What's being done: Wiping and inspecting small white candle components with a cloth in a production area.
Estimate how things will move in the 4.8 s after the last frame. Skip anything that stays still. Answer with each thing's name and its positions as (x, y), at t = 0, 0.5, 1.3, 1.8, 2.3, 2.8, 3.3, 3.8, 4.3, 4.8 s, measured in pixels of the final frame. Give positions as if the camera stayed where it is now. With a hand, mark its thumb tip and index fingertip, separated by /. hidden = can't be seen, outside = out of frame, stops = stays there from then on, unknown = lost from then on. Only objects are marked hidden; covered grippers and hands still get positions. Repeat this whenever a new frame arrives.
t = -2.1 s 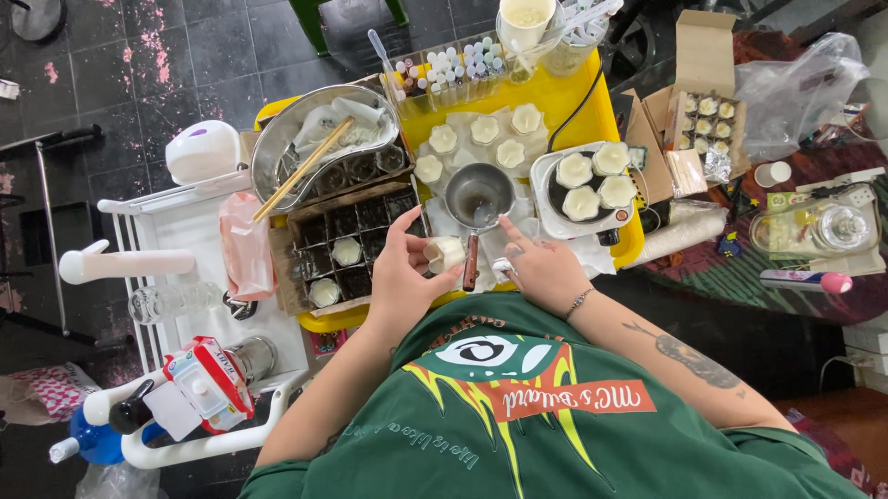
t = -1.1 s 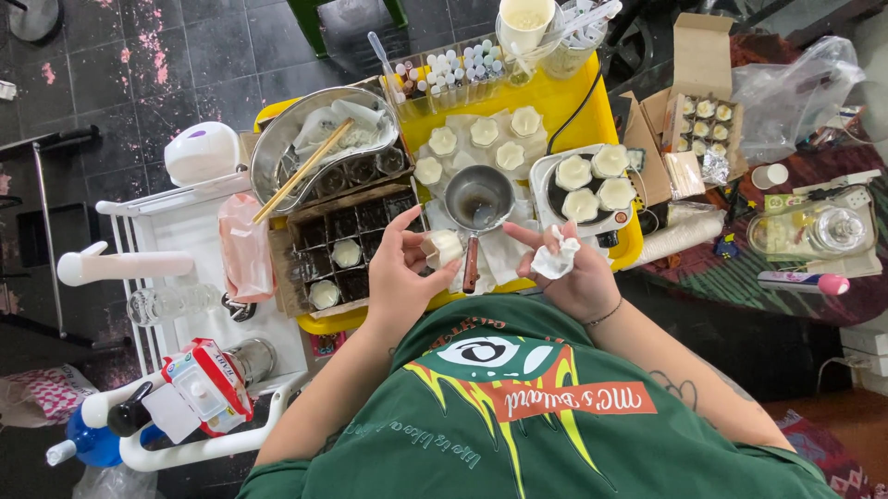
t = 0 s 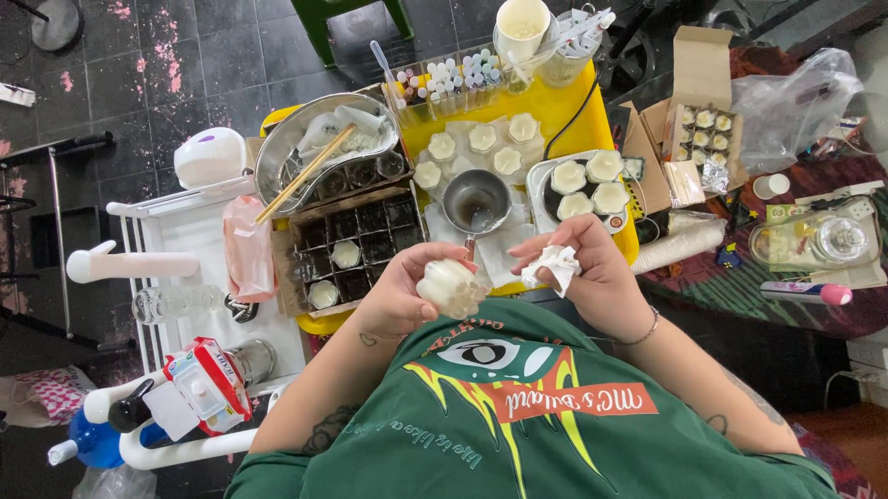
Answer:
small glass candle with white wax: (451, 287) (478, 262) (478, 250) (478, 248) (475, 246) (473, 239) (475, 236) (426, 246) (458, 259) (458, 199)
crumpled white wiping cloth: (552, 266) (543, 261) (521, 293) (524, 286) (523, 281) (516, 282) (530, 275) (503, 269) stops
left hand: (420, 309)/(460, 251) (487, 284)/(479, 249) (486, 274)/(476, 228) (489, 270)/(477, 227) (490, 264)/(474, 220) (490, 255)/(470, 212) (490, 251)/(471, 212) (441, 258)/(418, 225) (462, 273)/(454, 238) (460, 205)/(453, 181)
right hand: (543, 271)/(556, 248) (538, 263)/(545, 250) (517, 290)/(521, 281) (515, 291)/(528, 279) (510, 284)/(521, 275) (503, 288)/(514, 279) (534, 267)/(538, 261) (513, 271)/(509, 259) (515, 266)/(512, 256) (507, 257)/(496, 232)

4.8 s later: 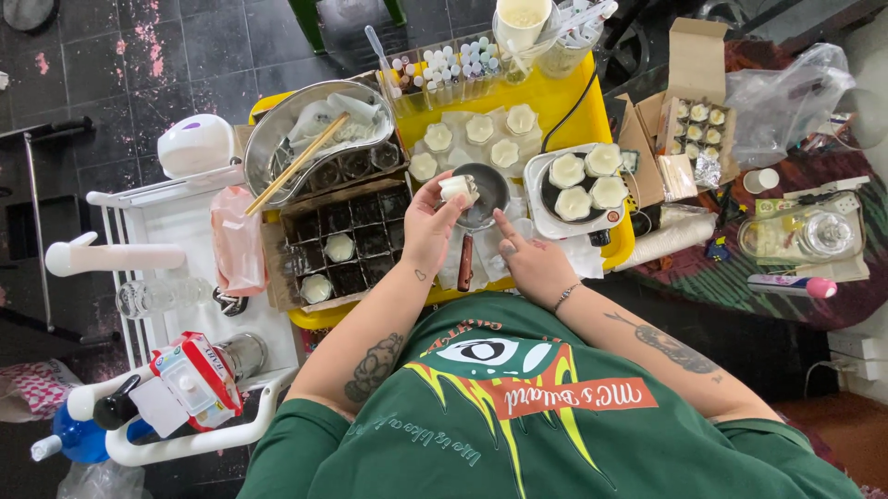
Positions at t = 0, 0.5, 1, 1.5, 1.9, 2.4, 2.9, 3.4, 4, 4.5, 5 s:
small glass candle with white wax: (458, 190) (455, 187) (454, 188) (451, 216) (459, 239) (467, 254) (487, 242) (490, 240) (491, 250) (490, 264) (493, 256)
crumpled white wiping cloth: (502, 260) (508, 263) (514, 267) (541, 243) (507, 250) (518, 251) (516, 263) (510, 242) (515, 252) (508, 265) (520, 259)
left hand: (460, 197)/(453, 172) (456, 192)/(448, 172) (453, 196)/(445, 171) (455, 234)/(440, 196) (440, 241)/(461, 211) (438, 242)/(480, 229) (474, 231)/(496, 219) (477, 234)/(497, 220) (477, 237)/(500, 224) (480, 244)/(507, 232) (482, 242)/(498, 226)
right hand: (506, 250)/(495, 224) (509, 254)/(495, 228) (517, 266)/(514, 264) (559, 233)/(544, 230) (523, 258)/(518, 243) (531, 255)/(529, 244) (503, 272)/(515, 241) (499, 267)/(507, 256) (521, 258)/(514, 232) (510, 265)/(501, 246) (519, 272)/(513, 246)

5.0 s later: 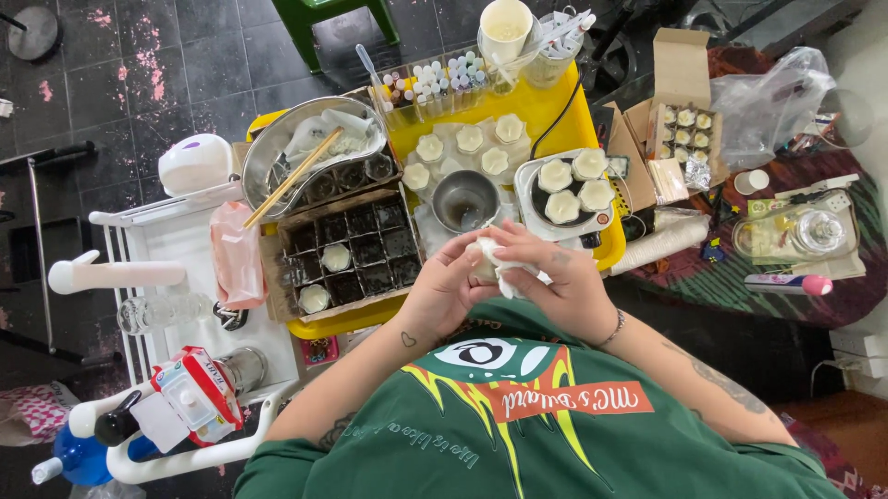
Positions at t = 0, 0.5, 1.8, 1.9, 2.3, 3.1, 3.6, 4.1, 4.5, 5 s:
small glass candle with white wax: (483, 263) (506, 263) (505, 126) (502, 126) (495, 126) (482, 126) stops
crumpled white wiping cloth: (508, 265) (534, 238) (578, 282) (582, 282) (577, 283) (526, 281) (479, 288) (497, 285) stops
left hand: (472, 249)/(487, 233) (491, 255)/(503, 237) (505, 139)/(517, 104) (503, 133)/(517, 109) (497, 134)/(506, 118) (404, 248)/(393, 229) (344, 289)/(315, 273) (341, 275)/(307, 266) (341, 277)/(311, 272) (337, 279)/(304, 275)
right hand: (508, 278)/(501, 252) (547, 218)/(535, 206) (589, 278)/(575, 257) (593, 279)/(579, 258) (589, 280)/(574, 261) (535, 278)/(518, 259) (484, 282)/(467, 266) (500, 280)/(484, 265) stops

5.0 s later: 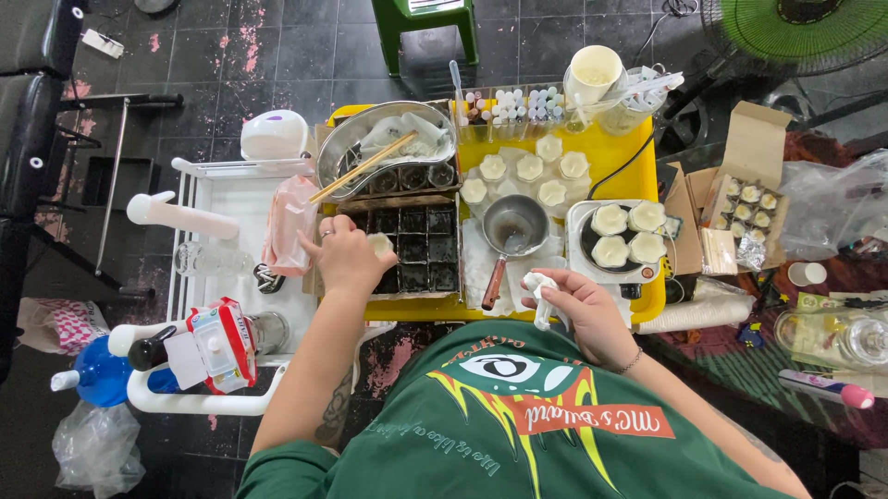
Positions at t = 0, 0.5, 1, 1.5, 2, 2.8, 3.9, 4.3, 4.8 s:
small glass candle with white wax: (379, 248) (406, 239) (503, 250) (524, 229) (533, 219) (535, 216) (508, 203) stops
crumpled white wiping cloth: (540, 295) (535, 294) (542, 299) (568, 279) (552, 259) (554, 263) hidden hidden hidden
left hand: (390, 258)/(361, 247) (378, 237)/(413, 226) (483, 247)/(496, 213) (519, 244)/(511, 219) (531, 241)/(522, 212) (537, 238)/(526, 215) (496, 206)/(489, 194) stops
right hand: (548, 291)/(534, 275) (545, 294)/(527, 279) (552, 302)/(532, 281) (570, 283)/(561, 268) (555, 267)/(546, 254) (557, 265)/(552, 254) (551, 283)/(546, 274) (543, 288)/(545, 287) (556, 288)/(557, 288)

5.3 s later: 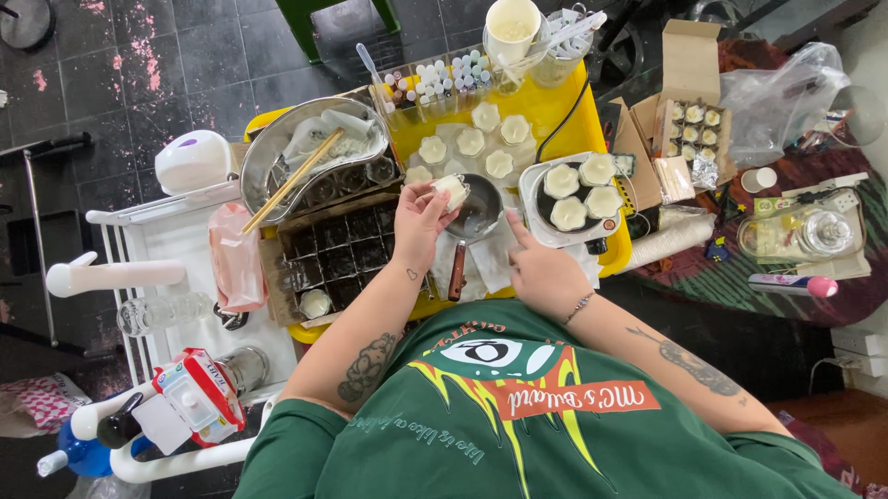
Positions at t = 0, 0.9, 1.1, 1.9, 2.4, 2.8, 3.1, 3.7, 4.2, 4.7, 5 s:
small glass candle with white wax: (450, 193) (461, 227) (464, 231) (468, 222) (454, 197) (455, 197) (452, 201) (465, 217) stops
crumpled white wiping cloth: hidden (495, 270) (496, 271) (523, 265) hidden hidden hidden (497, 267) (504, 268) (494, 287) (541, 274)
left hand: (444, 193)/(434, 184) (465, 249)/(452, 208) (468, 250)/(458, 206) (479, 241)/(450, 186) (455, 207)/(423, 175) (454, 207)/(423, 177) (451, 210)/(424, 179) (464, 238)/(457, 202) (473, 240)/(461, 204) stops
right hand: (517, 273)/(520, 271) (497, 273)/(494, 266) (496, 274)/(493, 266) (524, 251)/(523, 248) (508, 259)/(511, 256) (521, 272)/(517, 266) (519, 267)/(519, 267) (497, 277)/(495, 272) (502, 276)/(500, 272) (493, 288)/(489, 285) (543, 259)/(543, 253)

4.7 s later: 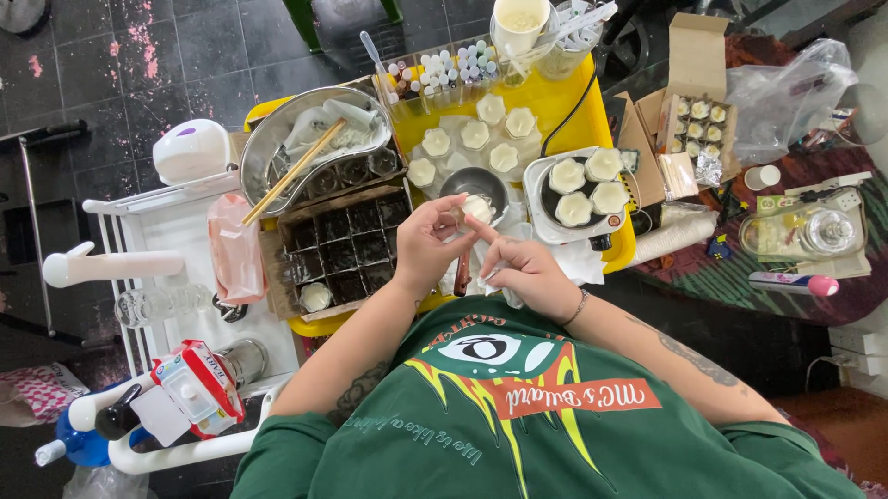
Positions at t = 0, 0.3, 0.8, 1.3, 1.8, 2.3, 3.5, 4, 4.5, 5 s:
small glass candle with white wax: (473, 212) (470, 208) (449, 186) (448, 185) (462, 198) (470, 204) (453, 190) (455, 192) (462, 197) (467, 186)
crumpled white wiping cloth: (495, 281) (543, 269) (532, 263) (522, 258) (513, 253) (506, 254) hidden hidden hidden hidden
left hand: (475, 232)/(463, 197) (474, 228)/(461, 192) (453, 197)/(439, 174) (452, 196)/(439, 173) (465, 214)/(451, 185) (477, 220)/(462, 192) (454, 201)/(440, 181) (453, 206)/(441, 182) (454, 203)/(452, 190) (463, 196)/(453, 181)
right hand: (494, 282)/(491, 280) (545, 253)/(545, 248) (511, 254)/(514, 254) (519, 269)/(521, 266) (510, 260)/(506, 258) (504, 261)/(501, 257) (524, 256)/(521, 249) (522, 260)/(522, 258) (497, 260)/(498, 258) (497, 252)/(499, 250)

